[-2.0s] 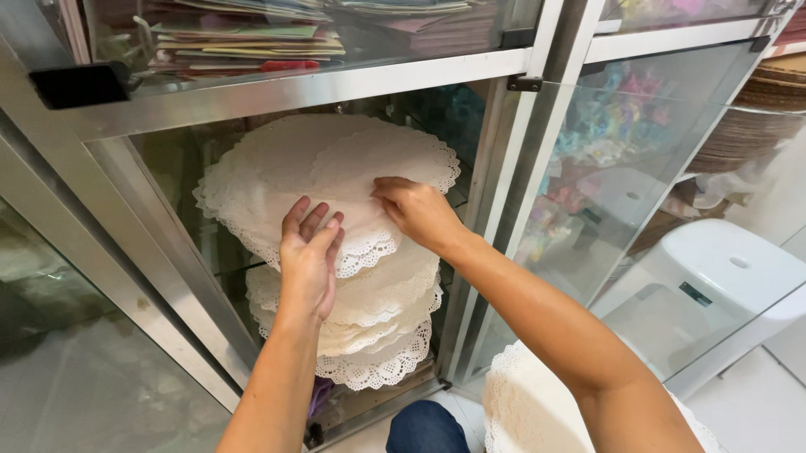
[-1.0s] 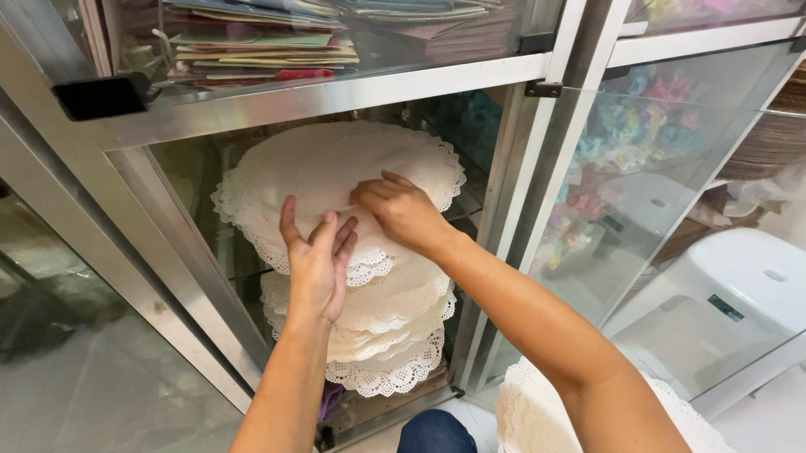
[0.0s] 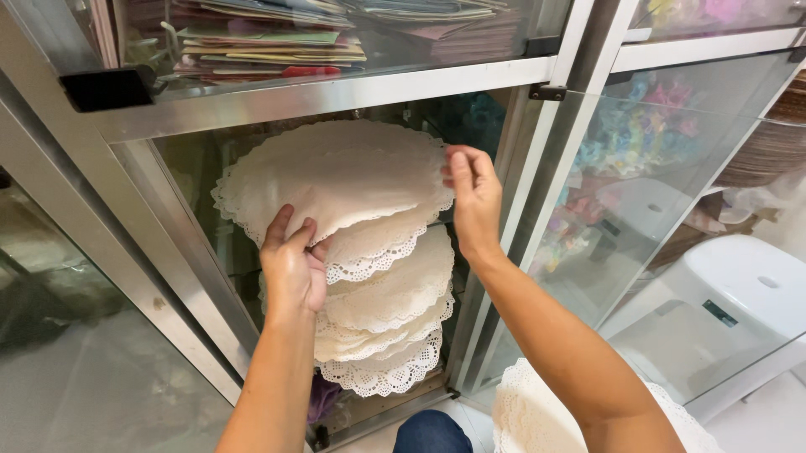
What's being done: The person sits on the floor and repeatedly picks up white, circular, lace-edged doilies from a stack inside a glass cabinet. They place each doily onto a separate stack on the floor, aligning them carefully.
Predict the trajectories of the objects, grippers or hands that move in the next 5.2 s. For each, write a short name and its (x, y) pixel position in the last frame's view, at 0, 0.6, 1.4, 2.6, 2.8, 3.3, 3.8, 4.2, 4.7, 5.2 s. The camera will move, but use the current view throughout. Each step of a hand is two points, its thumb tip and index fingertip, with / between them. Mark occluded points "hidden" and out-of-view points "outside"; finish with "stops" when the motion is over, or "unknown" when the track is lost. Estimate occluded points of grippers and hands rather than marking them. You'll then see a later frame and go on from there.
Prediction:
bunch of white lace-edged paper doilies: (365, 180) (363, 169) (370, 206) (399, 194) (397, 177) (406, 194) (401, 196) (420, 181) (408, 190) (396, 202)
left hand: (309, 222)/(283, 209) (304, 219)/(282, 204) (322, 246)/(291, 220) (368, 247)/(339, 216) (349, 237)/(331, 209) (356, 249)/(333, 209) (355, 239)/(331, 203) (308, 228)/(295, 217) (274, 227)/(304, 224) (239, 208)/(313, 199)
right hand: (459, 154)/(449, 150) (457, 165)/(431, 170) (430, 179)/(428, 173) (497, 144)/(460, 143) (507, 152)/(461, 152) (505, 142)/(448, 139) (441, 210)/(447, 187) (474, 196)/(462, 191) (465, 192)/(444, 182) (458, 195)/(449, 168)

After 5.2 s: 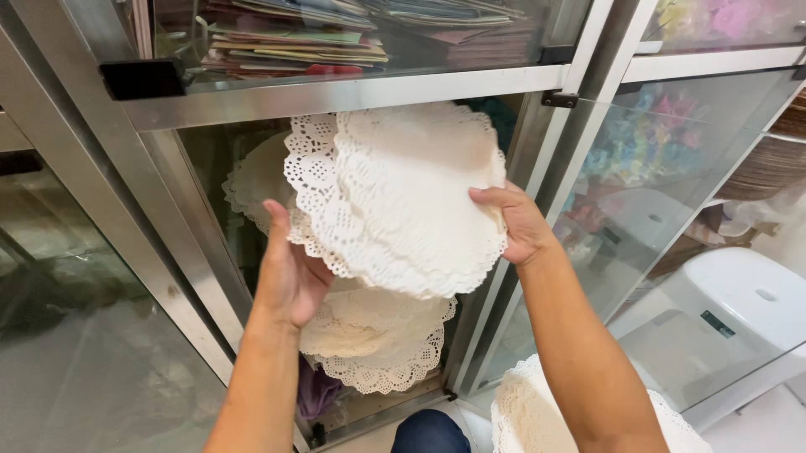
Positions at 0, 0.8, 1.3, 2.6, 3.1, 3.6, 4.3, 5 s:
bunch of white lace-edged paper doilies: (409, 199) (379, 189) (411, 203) outside outside outside (578, 432) (578, 432)
left hand: (262, 198)/(329, 193) (335, 213)/(310, 196) (357, 227)/(331, 204) (569, 420)/(563, 392) (571, 432)/(557, 400) (564, 430)/(549, 394) (422, 279)/(416, 249) (365, 239)/(348, 212)
right hand: (470, 195)/(460, 168) (447, 147)/(424, 154) (476, 198)/(471, 189) outside outside outside (493, 276)/(475, 240) (426, 212)/(418, 196)

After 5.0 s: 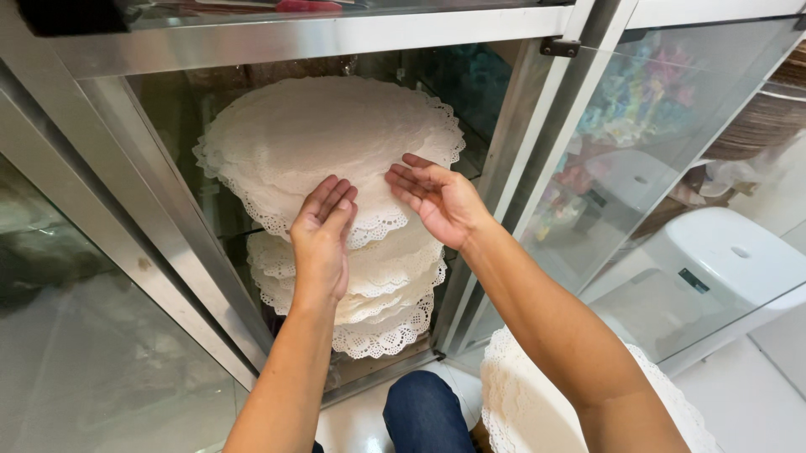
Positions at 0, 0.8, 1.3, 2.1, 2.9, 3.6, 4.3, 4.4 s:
left hand: (350, 203)/(331, 175) (334, 205)/(319, 182) (334, 203)/(320, 181) (279, 161)/(308, 171) (288, 156)/(312, 166) (298, 160)/(295, 159) (350, 207)/(358, 203) (336, 193)/(352, 190)
right hand: (414, 174)/(405, 157) (385, 155)/(377, 141) (371, 142)/(363, 126) (368, 155)/(358, 147) (376, 138)/(359, 149) (377, 133)/(359, 147) (396, 157)/(398, 146) (398, 154)/(399, 144)

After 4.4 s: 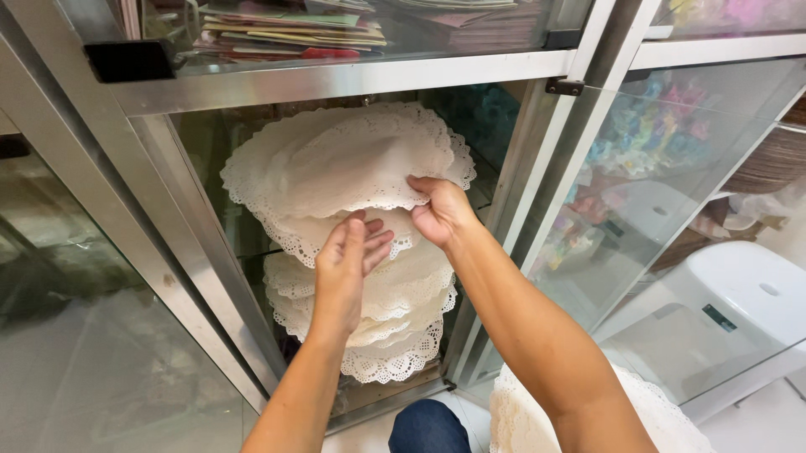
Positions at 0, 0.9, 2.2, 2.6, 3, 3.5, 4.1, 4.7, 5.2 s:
bunch of white lace-edged paper doilies: (365, 161) (441, 221) outside (587, 424) stops
left hand: (354, 220)/(370, 217) (383, 271)/(368, 248) (548, 415)/(548, 393) (511, 368)/(510, 349) (386, 230)/(381, 203) (363, 226)/(358, 204) (364, 224)/(359, 198) (356, 218)/(355, 201) (354, 217)/(355, 199)
right hand: (416, 184)/(417, 174) (496, 275)/(496, 254) outside (529, 407)/(497, 388) (463, 232)/(447, 214) (415, 195)/(411, 184) (411, 192)/(406, 181) (396, 186)/(392, 170) (384, 183)/(374, 169)

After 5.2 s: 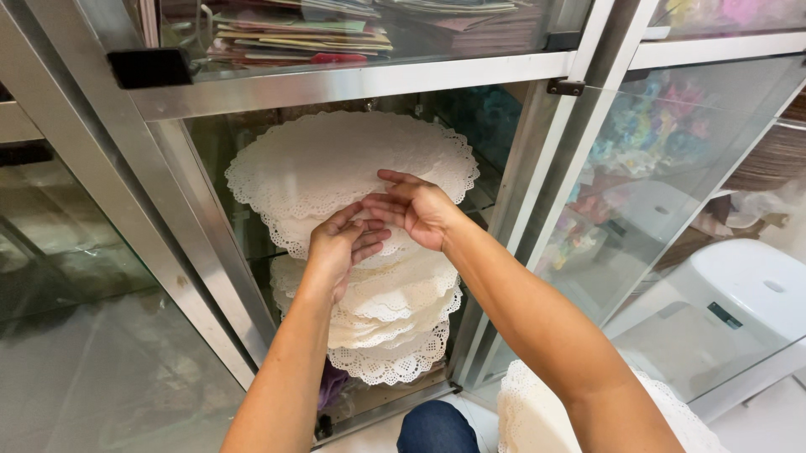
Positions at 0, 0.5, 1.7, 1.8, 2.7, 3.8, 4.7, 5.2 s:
bunch of white lace-edged paper doilies: (351, 164) (351, 164) (353, 173) (354, 170) (357, 176) (373, 193) (368, 193) (404, 186)
left hand: (358, 220)/(359, 203) (343, 200)/(361, 204) (318, 177)/(343, 205) (303, 186)/(335, 213) (294, 207)/(298, 224) (340, 232)/(321, 234) (315, 232)/(296, 219) (365, 258)/(347, 236)
right hand: (388, 187)/(378, 173) (387, 182)/(377, 171) (423, 196)/(424, 172) (430, 182)/(431, 165) (427, 183)/(420, 168) (472, 152)/(467, 165) (442, 177)/(449, 167) (487, 210)/(487, 192)

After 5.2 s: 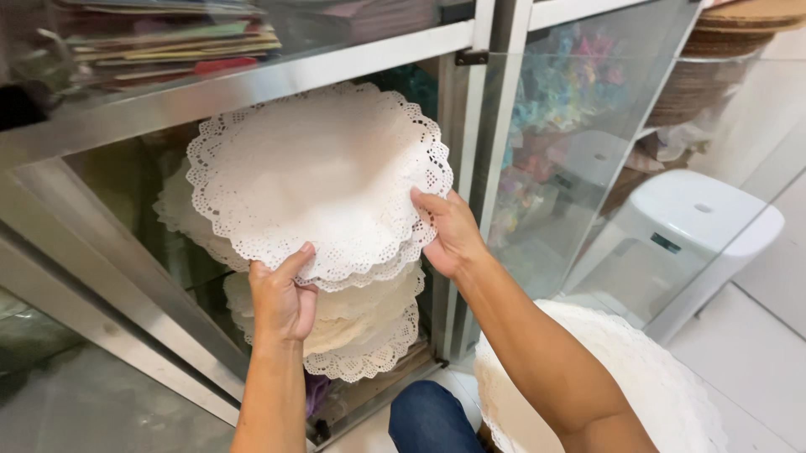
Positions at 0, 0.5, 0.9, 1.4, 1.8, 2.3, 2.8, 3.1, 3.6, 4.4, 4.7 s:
bunch of white lace-edged paper doilies: (321, 185) (466, 245) (568, 337) (599, 393) (596, 401) (545, 386) stops
left hand: (307, 262)/(284, 243) (414, 304)/(397, 278) (505, 350)/(502, 331) (538, 384)/(533, 358) (524, 384)/(504, 355) (360, 243)/(354, 214) (309, 221)/(299, 197) (311, 228)/(303, 206) (305, 227)/(296, 204) (263, 204)/(258, 194) (257, 216)/(263, 202)
right hand: (413, 192)/(412, 174) (520, 321)/(517, 298) (604, 418)/(596, 399) outside outside (437, 243)/(413, 227) (362, 191)/(352, 175) (349, 192)/(338, 174) (338, 182)/(326, 172) (336, 199)/(322, 183) (344, 186)/(338, 163)

